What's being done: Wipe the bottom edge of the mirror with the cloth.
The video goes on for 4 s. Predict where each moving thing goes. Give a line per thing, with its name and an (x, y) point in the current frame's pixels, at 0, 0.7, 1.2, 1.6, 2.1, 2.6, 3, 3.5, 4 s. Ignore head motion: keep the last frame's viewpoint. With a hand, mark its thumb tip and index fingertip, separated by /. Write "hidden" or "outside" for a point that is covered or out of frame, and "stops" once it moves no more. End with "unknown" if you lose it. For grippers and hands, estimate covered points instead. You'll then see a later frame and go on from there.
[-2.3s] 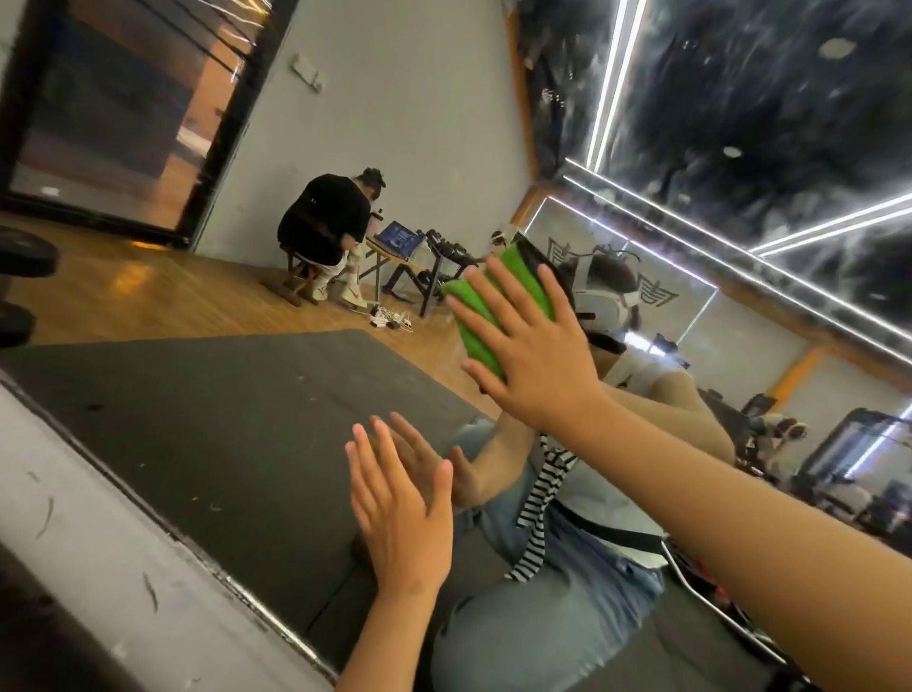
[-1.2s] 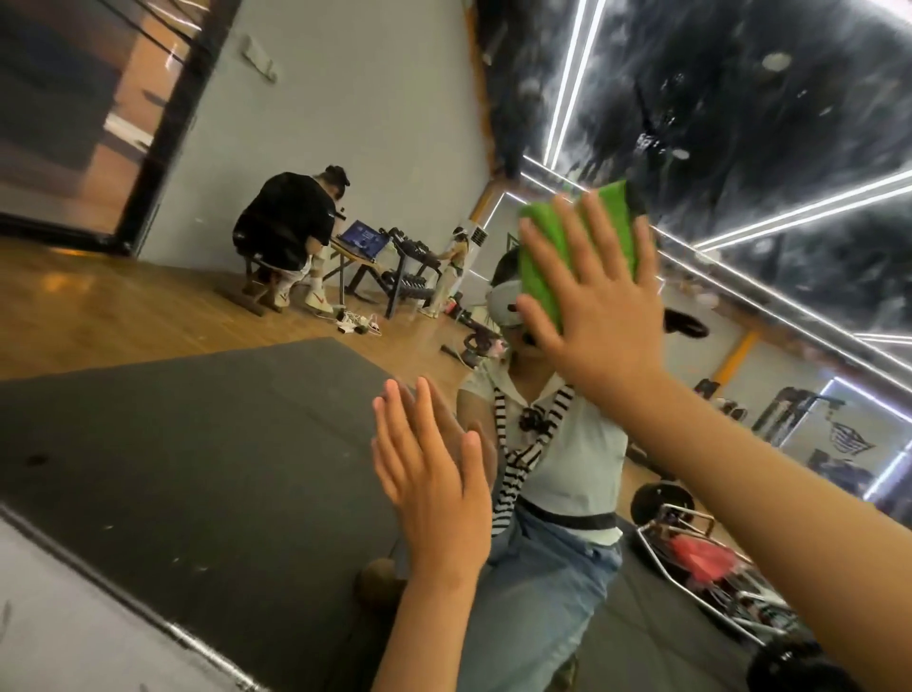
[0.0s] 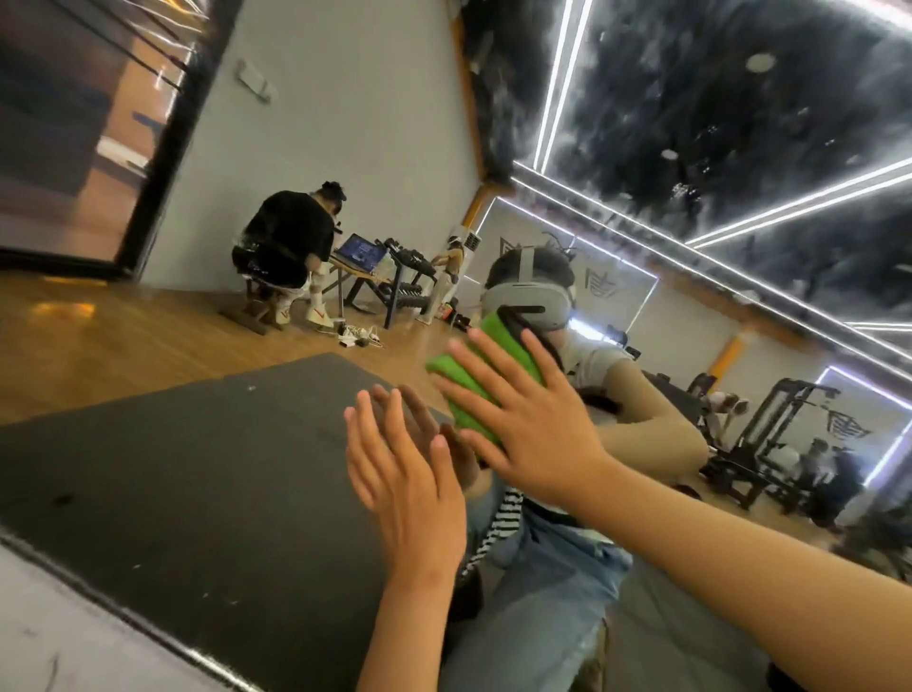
green cloth with black trim: (487, 374) (477, 294) (470, 293) (462, 301) (533, 252) (556, 199) (582, 175) (577, 150) (519, 237)
left hand: (440, 437)/(387, 392) (383, 405)/(340, 347) (385, 291)/(386, 224) (380, 300)/(379, 233) (378, 303)/(378, 235) stops
right hand: (460, 418)/(442, 358) (435, 336)/(432, 269) (424, 325)/(425, 265) (422, 329)/(421, 269) (489, 288)/(493, 217) (499, 228)/(514, 159) (525, 206)/(542, 140) (516, 186)/(531, 118) (470, 277)/(473, 208)

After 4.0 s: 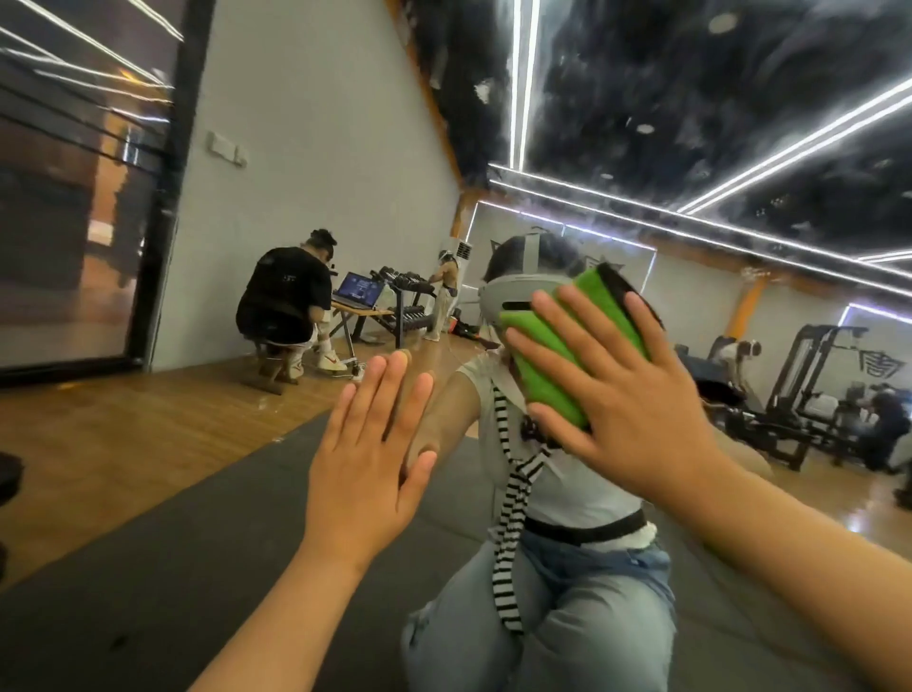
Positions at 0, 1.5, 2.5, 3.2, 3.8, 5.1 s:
green cloth with black trim: (577, 342) (460, 475) (428, 520) (291, 530) (187, 461) (275, 455)
left hand: (428, 438)/(415, 364) (348, 573)/(351, 487) (438, 587)/(423, 508) (325, 527)/(274, 480) (217, 459)/(161, 423) (332, 463)/(302, 397)
right hand: (530, 395)/(517, 318) (433, 524)/(417, 447) (462, 550)/(475, 484) (456, 543)/(482, 480) (446, 535)/(476, 478) (449, 535)/(474, 476)

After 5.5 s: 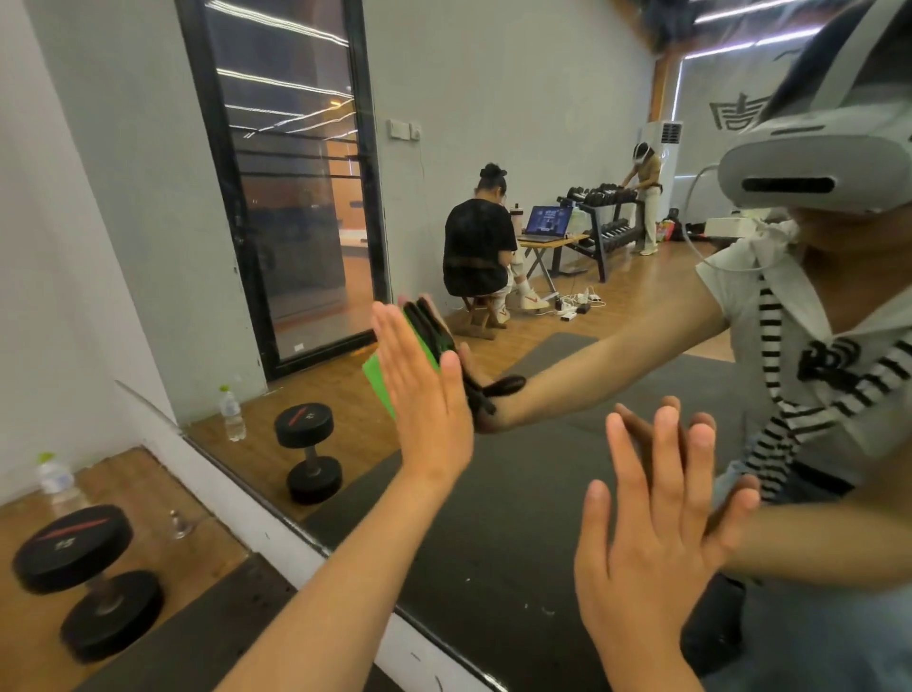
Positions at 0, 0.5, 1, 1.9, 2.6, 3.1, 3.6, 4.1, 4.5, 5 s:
green cloth with black trim: (402, 367) (409, 378) (415, 417) (427, 431) (436, 445) (436, 432) (446, 453) (427, 425) (424, 414) (423, 397)
left hand: (443, 348)/(386, 304) (444, 366)/(387, 321) (444, 396)/(390, 365) (447, 446)/(415, 376) (442, 448)/(423, 447) (408, 390)/(409, 429) (318, 356)/(373, 334) (356, 334)/(394, 321) (330, 289)/(339, 230) (321, 293)/(355, 232)
right hand: (610, 474)/(636, 409) (604, 481)/(623, 417) (596, 499)/(607, 426) (479, 479)/(483, 422) (443, 452)/(452, 465) (438, 428)/(450, 472) (454, 422)/(470, 489) (433, 403)/(460, 462) (424, 389)/(445, 444) (421, 367)/(445, 424)

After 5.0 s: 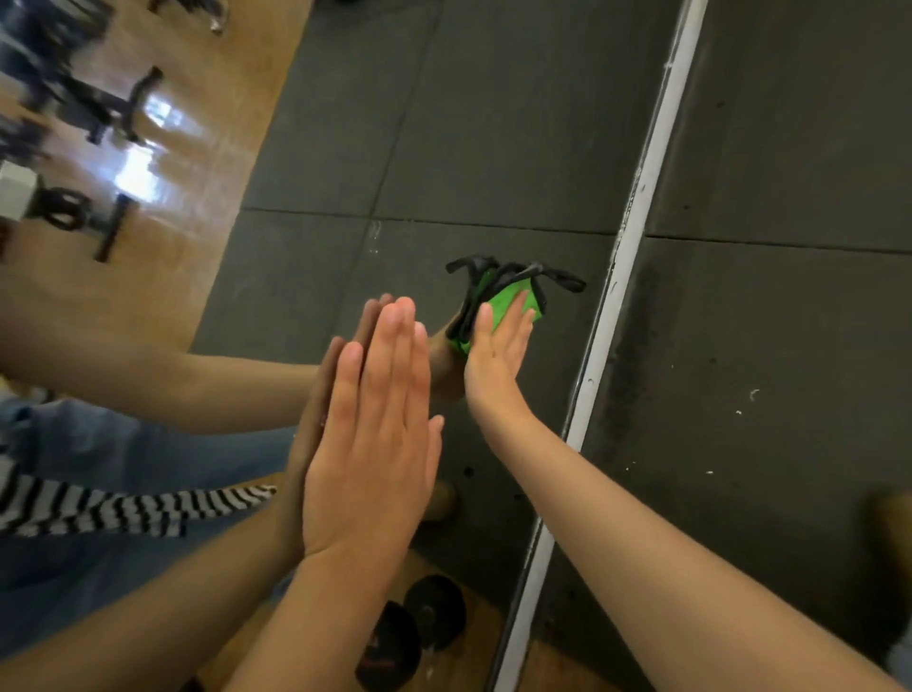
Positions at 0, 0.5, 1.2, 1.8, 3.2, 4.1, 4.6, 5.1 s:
green cloth with black trim: (503, 305) (505, 315) (487, 332) (482, 316) (518, 339) (490, 402) (455, 475) (443, 525)
left hand: (442, 406)/(406, 312) (457, 417)/(411, 310) (445, 418)/(417, 316) (440, 417)/(431, 322) (442, 415)/(432, 322) (453, 428)/(435, 337) (344, 650)/(296, 570) outside/(259, 643)
right hand: (484, 301)/(520, 285) (478, 313)/(518, 289) (463, 330)/(494, 289) (462, 312)/(490, 285) (513, 320)/(545, 311) (479, 394)/(514, 371) (441, 464)/(486, 437) (433, 520)/(472, 492)

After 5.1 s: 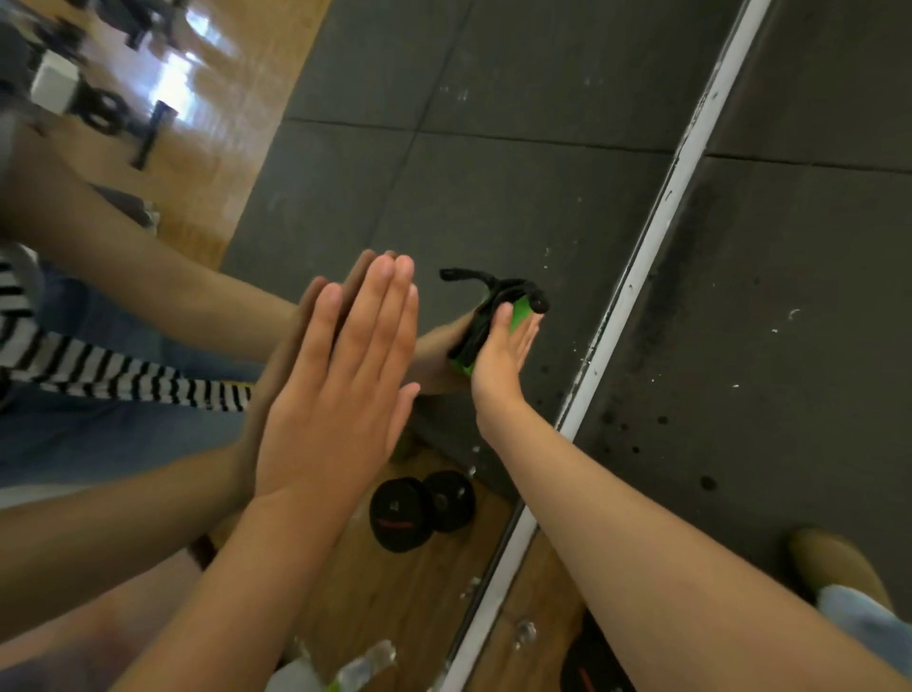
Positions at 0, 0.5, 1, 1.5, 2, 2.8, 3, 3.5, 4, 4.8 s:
green cloth with black trim: (510, 320) (497, 363) (460, 465) (462, 471) (461, 495) (470, 481) (466, 487) (484, 452) (492, 442) (495, 427)
left hand: (421, 367)/(403, 260) (427, 387)/(415, 283) (367, 594)/(352, 525) (338, 646)/(296, 604) (341, 640)/(304, 592) (339, 647)/(299, 583) (339, 644)/(300, 584) unknown
right hand: (507, 302)/(538, 301) (488, 348)/(525, 338) (449, 464)/(486, 446) (457, 466)/(490, 443) (463, 490)/(483, 463) (467, 478)/(486, 449) (464, 502)/(489, 465) (478, 467)/(504, 441) (482, 457)/(504, 429) (492, 430)/(518, 414)

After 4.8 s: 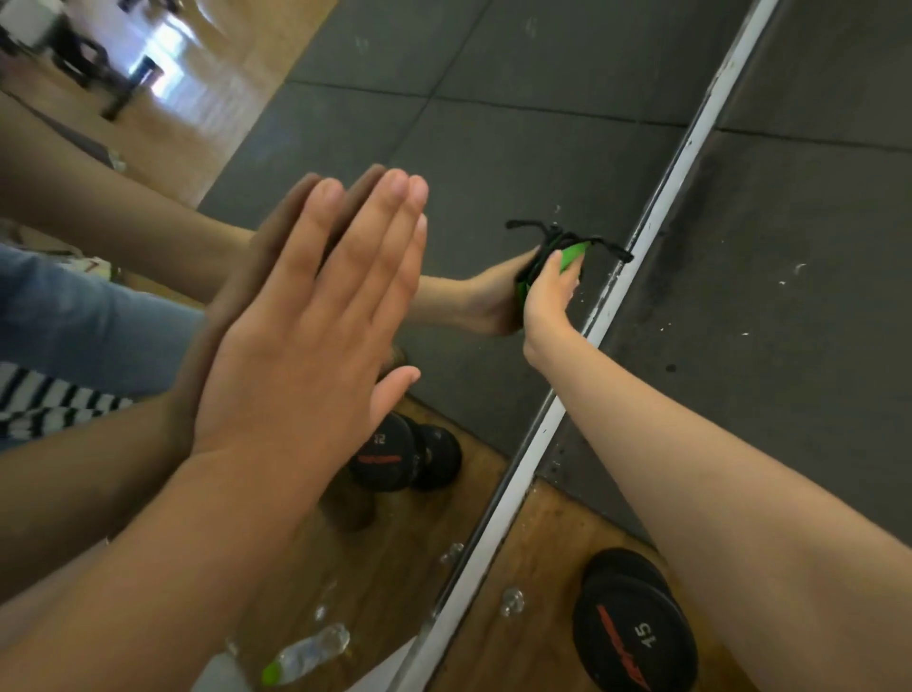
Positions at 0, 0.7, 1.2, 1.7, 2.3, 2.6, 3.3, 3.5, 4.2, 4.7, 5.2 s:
green cloth with black trim: (556, 264) (516, 335) (521, 362) (539, 289) (509, 357) (481, 393) (364, 506) (379, 548) (346, 626) (390, 622) (349, 659)
right hand: (558, 255)/(579, 258) (501, 333)/(535, 310) (493, 379)/(520, 332) (527, 297)/(548, 250) (478, 378)/(507, 328) (443, 425)/(457, 374) (349, 550)/(321, 515) (380, 571)/(341, 597) (360, 631)/(307, 684) (406, 614)/(368, 664) (362, 664)/outside

